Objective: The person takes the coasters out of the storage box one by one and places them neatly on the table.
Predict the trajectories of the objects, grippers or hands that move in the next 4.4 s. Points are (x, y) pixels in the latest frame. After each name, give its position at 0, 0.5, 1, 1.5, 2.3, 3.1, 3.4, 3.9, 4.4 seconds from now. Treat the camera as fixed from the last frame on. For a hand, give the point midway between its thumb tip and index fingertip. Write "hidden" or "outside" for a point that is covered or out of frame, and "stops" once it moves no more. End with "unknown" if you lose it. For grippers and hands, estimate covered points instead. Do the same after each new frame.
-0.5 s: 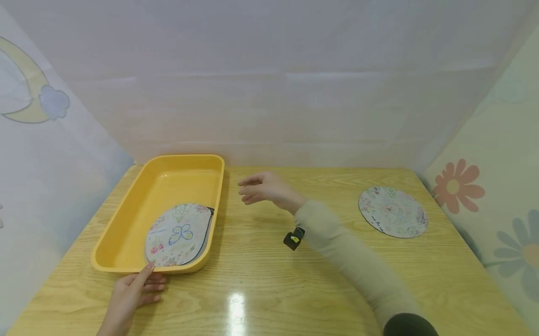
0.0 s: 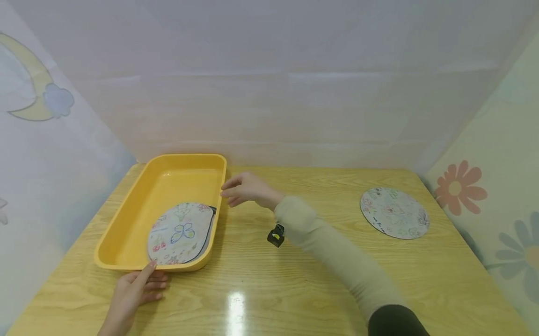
right hand: (226, 193) (215, 199) (208, 204) (207, 206) (199, 207) (195, 205) (195, 207) (200, 198) (193, 208)

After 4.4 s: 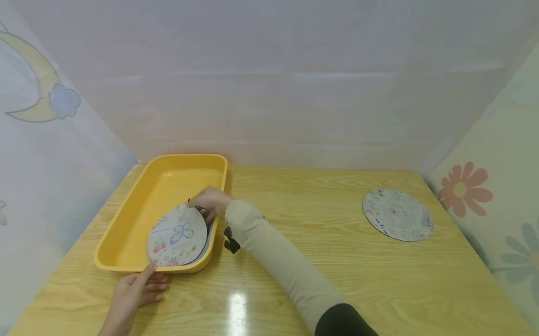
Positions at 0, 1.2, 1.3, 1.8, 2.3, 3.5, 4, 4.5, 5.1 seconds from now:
white floral coaster with blue butterfly: (179, 235) (175, 233) (174, 232) (172, 227) (172, 225) (177, 207) (182, 204) (187, 202) (192, 199)
right hand: (192, 207) (193, 208) (192, 208) (190, 204) (186, 198) (189, 187) (195, 184) (200, 182) (207, 181)

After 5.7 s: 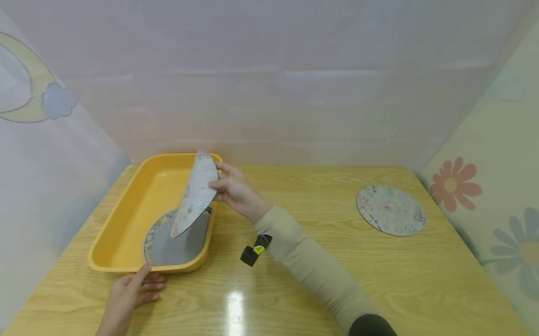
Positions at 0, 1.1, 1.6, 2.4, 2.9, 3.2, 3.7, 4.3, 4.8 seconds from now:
white floral coaster with blue butterfly: (197, 193) (216, 192) (227, 190) (243, 186) (252, 184) (260, 185) (270, 185) (283, 188) (290, 188)
right hand: (213, 174) (233, 174) (246, 172) (264, 167) (274, 165) (281, 167) (292, 168) (307, 171) (314, 173)

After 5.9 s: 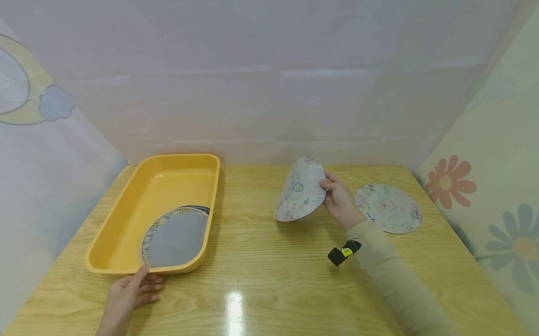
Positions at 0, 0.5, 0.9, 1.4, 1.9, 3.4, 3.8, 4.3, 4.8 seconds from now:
white floral coaster with blue butterfly: (302, 190) (310, 195) (314, 197) (316, 201) (317, 207) stops
right hand: (326, 175) (334, 181) (341, 183) (346, 186) (348, 193) (350, 191) (348, 188) (338, 186) (327, 186)

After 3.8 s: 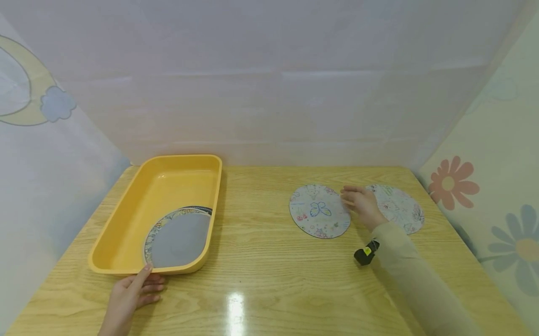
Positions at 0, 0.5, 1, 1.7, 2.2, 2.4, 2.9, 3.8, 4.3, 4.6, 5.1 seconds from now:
right hand: (351, 189) (341, 187) (330, 187) (316, 186) (303, 183) (297, 182) (280, 181) (253, 182) (240, 183) (233, 184) (220, 189)

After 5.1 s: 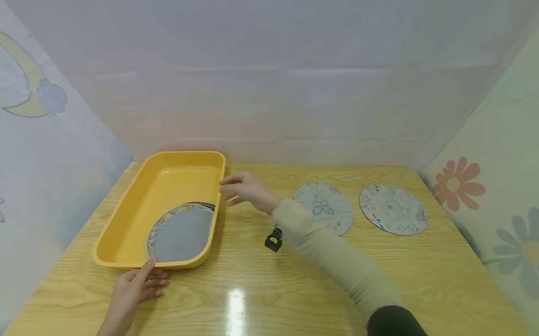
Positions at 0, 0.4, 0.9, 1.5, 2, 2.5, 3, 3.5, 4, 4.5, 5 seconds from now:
right hand: (223, 187) (211, 190) (201, 192) (193, 199) (191, 206) (188, 213) (188, 213) (193, 213) stops

